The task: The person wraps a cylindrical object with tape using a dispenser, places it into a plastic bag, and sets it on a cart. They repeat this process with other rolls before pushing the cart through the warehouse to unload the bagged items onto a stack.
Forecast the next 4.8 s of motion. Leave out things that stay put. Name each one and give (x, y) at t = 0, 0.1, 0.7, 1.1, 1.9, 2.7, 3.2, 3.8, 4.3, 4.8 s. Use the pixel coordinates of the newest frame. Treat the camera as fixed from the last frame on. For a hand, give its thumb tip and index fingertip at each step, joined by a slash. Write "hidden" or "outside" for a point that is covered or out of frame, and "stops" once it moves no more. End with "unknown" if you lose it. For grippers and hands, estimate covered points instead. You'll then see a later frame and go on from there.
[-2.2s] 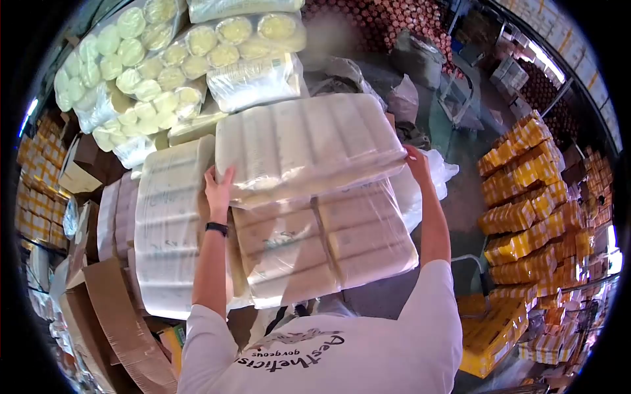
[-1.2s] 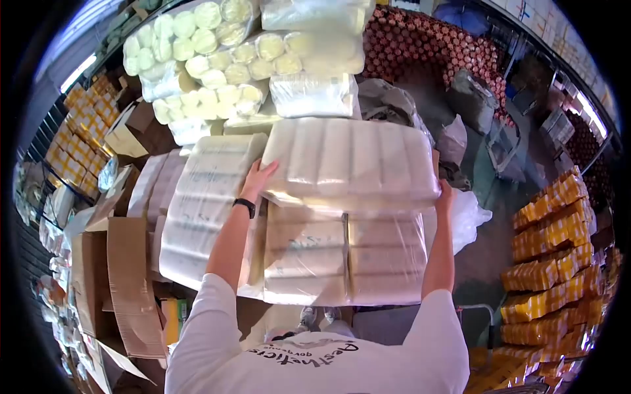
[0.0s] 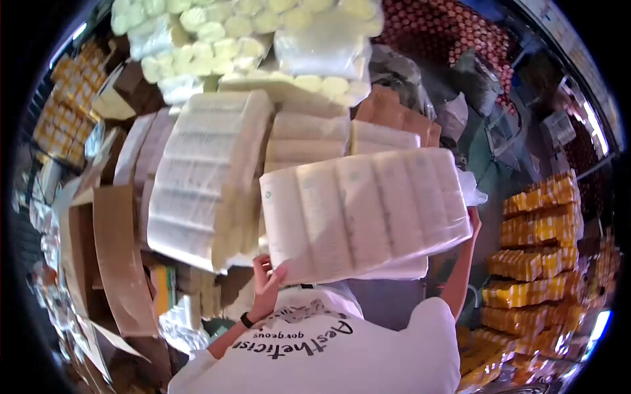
plastic-wrapped pack of tape rolls: (365, 214) (364, 218) (359, 244) (358, 253) (356, 251) (338, 233) (326, 221) (362, 252) (403, 336) (393, 328)
left hand: (280, 268)/(270, 257) (290, 271)/(275, 253) (249, 204)/(252, 196) (249, 194)/(260, 190) (245, 223)/(251, 213) (234, 211)/(255, 206) (237, 201)/(258, 193) (263, 212)/(280, 207) (396, 343)/(395, 344) (387, 315)/(385, 318)
right hand: (464, 213)/(465, 210) (463, 211)/(463, 210) (421, 321)/(422, 329) (406, 332)/(404, 331) (411, 342)/(420, 330) (320, 132)/(334, 147) (311, 139)/(309, 145) (359, 158)/(353, 164) (426, 351)/(423, 350) (395, 347)/(391, 347)

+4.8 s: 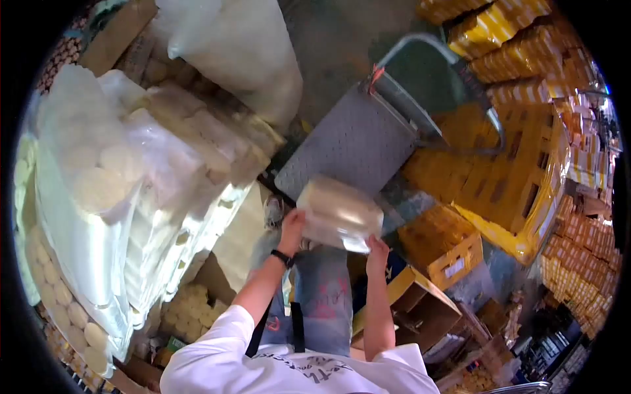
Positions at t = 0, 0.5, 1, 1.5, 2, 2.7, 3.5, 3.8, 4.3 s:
plastic-wrapped pack of tape rolls: (338, 214) (350, 195) (351, 186) (331, 202) (329, 205) (351, 238) (380, 154) (384, 119) (362, 96)
left hand: (303, 212)/(308, 215) (320, 178)/(317, 177) (263, 227)/(266, 227) (229, 249)/(233, 249) (232, 232)/(235, 233) (307, 238)/(307, 234) (322, 195)/(316, 196) (326, 176)/(324, 178) (327, 119)/(321, 124)
right hand: (374, 234)/(369, 237) (388, 199)/(385, 201) (391, 191)/(386, 200) (383, 210)/(383, 216) (375, 227)/(376, 234) (380, 222)/(377, 221) (382, 202)/(379, 201) (398, 168)/(393, 172) (383, 147)/(385, 150)

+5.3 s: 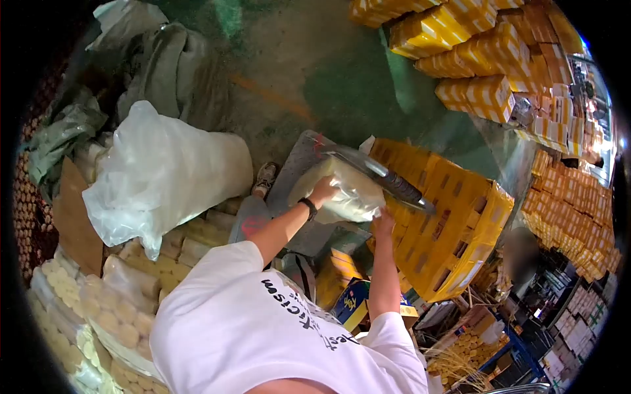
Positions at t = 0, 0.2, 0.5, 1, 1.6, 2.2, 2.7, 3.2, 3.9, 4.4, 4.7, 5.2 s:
plastic-wrapped pack of tape rolls: (343, 194) (352, 183) (330, 169) stops
gray platform cart: (314, 192) (314, 192) (316, 188) (312, 181) (314, 178) (305, 197) (311, 187) (328, 149) hidden hidden hidden hidden
left hand: (340, 188)/(341, 181) (341, 182)/(339, 176) (289, 184)/(290, 188) (244, 173)/(248, 177) (331, 159)/(330, 139) (320, 174)/(313, 166) (334, 127)/(335, 108) (216, 115)/(216, 111) (185, 147)/(180, 147) (187, 126)/(179, 129) (175, 103)/(172, 116) (198, 4)/(198, 11)
right hand: (383, 210)/(383, 208) (397, 205)/(407, 199) (381, 169)/(385, 155) (388, 160)/(394, 148) (373, 171)/(375, 162) (344, 175)/(346, 168) (363, 127)/(363, 118) (383, 100)/(387, 95) (389, 16)/(393, 13) outside outside (425, 57)/(422, 61)

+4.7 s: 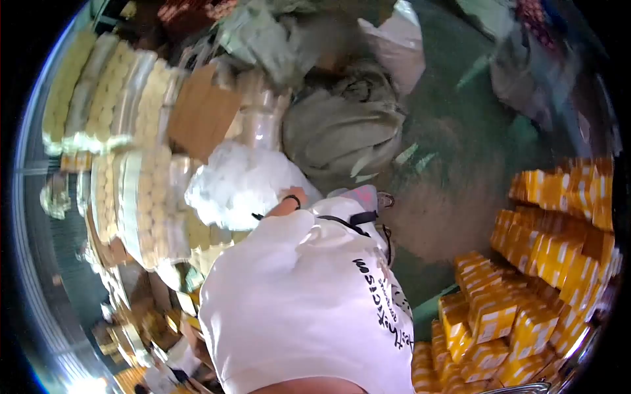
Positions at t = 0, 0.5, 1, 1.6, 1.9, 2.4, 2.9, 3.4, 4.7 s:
gray platform cart: hidden hidden (367, 322) (421, 326) (442, 331) (460, 312) (469, 313) (455, 334) outside
left hand: (307, 198)/(299, 194) (401, 168)/(396, 168) (447, 220)/(445, 216) (504, 273)/(502, 269) (494, 316)/(492, 320) (484, 269)/(482, 276) (488, 264)/(487, 270) (470, 293)/(468, 297) outside
right hand: (434, 324)/(435, 326) (383, 354)/(380, 352) (348, 344)/(344, 342) (413, 331)/(411, 332) (456, 311)/(454, 312) (477, 267)/(469, 269) (475, 258)/(468, 265) (445, 284)/(440, 291) outside

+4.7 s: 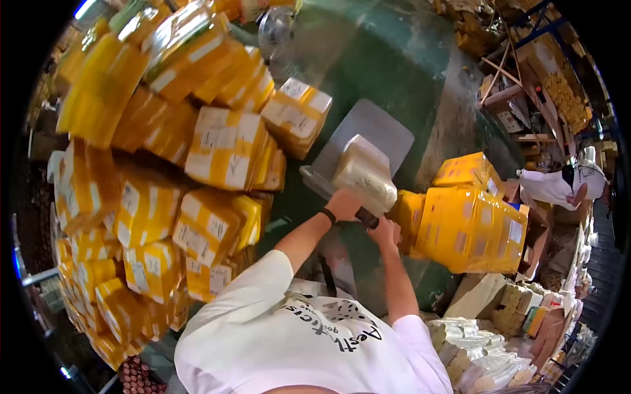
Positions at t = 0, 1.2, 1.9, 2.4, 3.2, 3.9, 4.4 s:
gray platform cart: (363, 156) (417, 72) (424, 44) (416, 42) (429, 78) (463, 87) (467, 87)
left hand: (353, 212)/(356, 203) (441, 47)/(440, 46) (463, 30)/(462, 29) (477, 39)/(473, 37) (513, 71)/(511, 69) (519, 97)/(517, 94) (514, 90)/(513, 88)
right hand: (370, 226)/(377, 220) (454, 58)/(456, 60) (480, 43)/(479, 43) (488, 45)/(485, 44) (508, 64)/(506, 62) (527, 106)/(523, 106) (523, 105)/(520, 105)

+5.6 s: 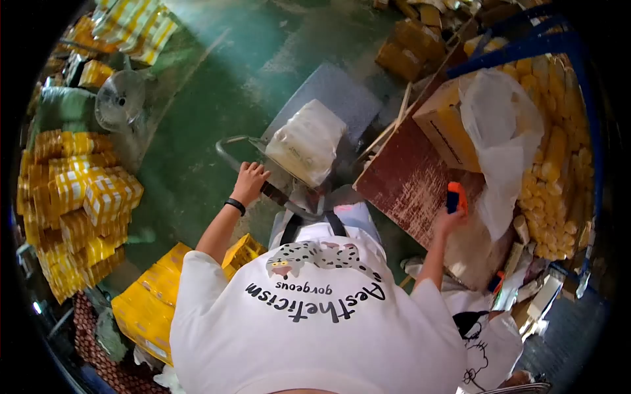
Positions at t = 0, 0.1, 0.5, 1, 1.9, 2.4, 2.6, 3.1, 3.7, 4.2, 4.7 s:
plastic-wrapped pack of tape rolls: (307, 143) (307, 143) (307, 143) (307, 143) (293, 135) (286, 133) (287, 132) (290, 131) (293, 132) (295, 131) (305, 133)
orange and blue tape dispenser: (456, 199) (455, 202) (457, 196) (388, 169) (322, 120) (303, 123) (304, 119) (306, 130) (307, 120) (340, 155) (415, 167)
left hand: (261, 184)/(266, 176) (261, 184)/(267, 175) (263, 182)/(266, 178) (289, 174)/(289, 165) (280, 132)/(268, 136) (281, 130)/(270, 134) (282, 131)/(270, 134) (283, 131)/(271, 134) (284, 131)/(272, 134) (283, 131)/(272, 134) (302, 135)/(299, 137)
right hand: (443, 205)/(455, 205) (450, 213)/(465, 216) (450, 198)/(465, 202) (392, 183)/(396, 166) (313, 114)/(326, 109) (293, 120)/(301, 110) (292, 115)/(301, 105) (302, 131)/(309, 122) (300, 116)/(309, 107) (332, 144)/(340, 137) (408, 164)/(418, 162)

